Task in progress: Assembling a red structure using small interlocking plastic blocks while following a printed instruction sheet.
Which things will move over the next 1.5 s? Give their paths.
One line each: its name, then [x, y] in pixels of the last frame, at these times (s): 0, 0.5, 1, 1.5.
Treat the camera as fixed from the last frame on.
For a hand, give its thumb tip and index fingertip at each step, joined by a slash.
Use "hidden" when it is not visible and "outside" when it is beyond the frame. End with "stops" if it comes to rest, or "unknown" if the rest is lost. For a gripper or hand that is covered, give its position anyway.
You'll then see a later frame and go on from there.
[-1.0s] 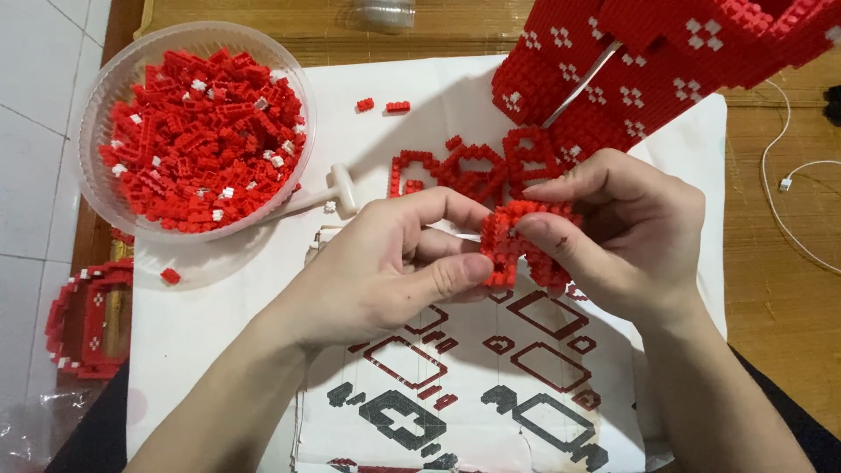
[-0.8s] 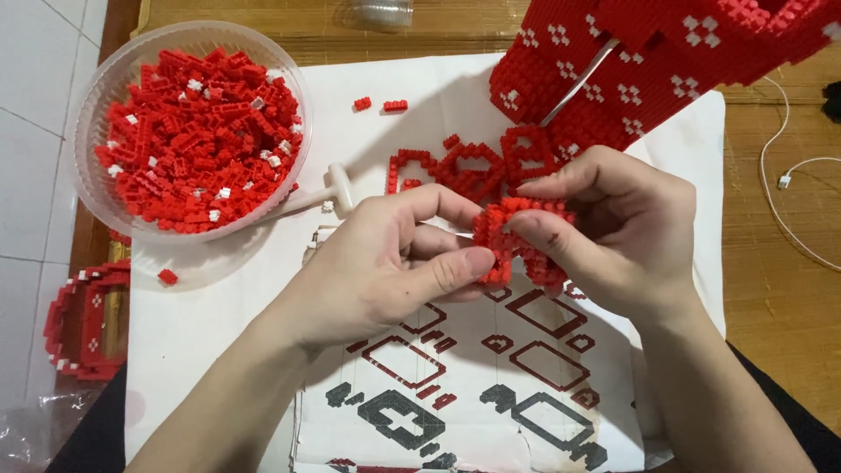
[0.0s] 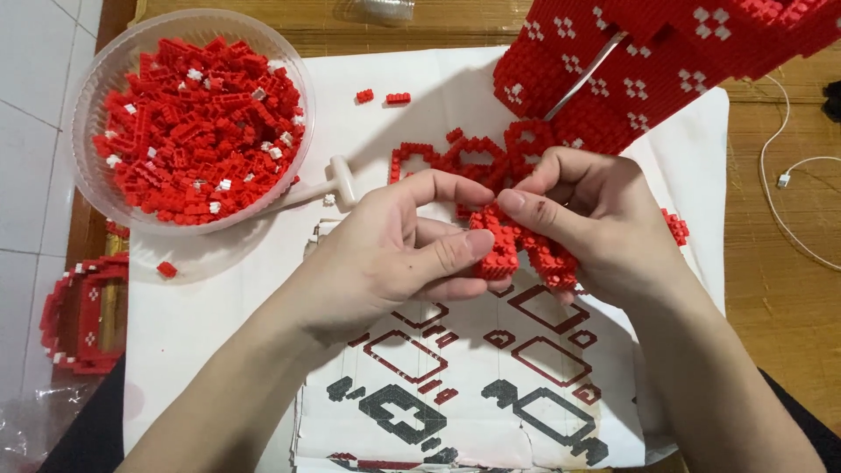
large red block assembly: [541, 247] [546, 243] [596, 228] [544, 254]
small red block section: [494, 251] [501, 246] [514, 265] [494, 271]
left hand: [488, 238]/[494, 206] [484, 228]/[502, 201] [503, 288]/[522, 242] [485, 239]/[508, 265]
right hand: [503, 197]/[520, 213] [517, 188]/[526, 200] [632, 175]/[621, 170] [525, 221]/[538, 201]

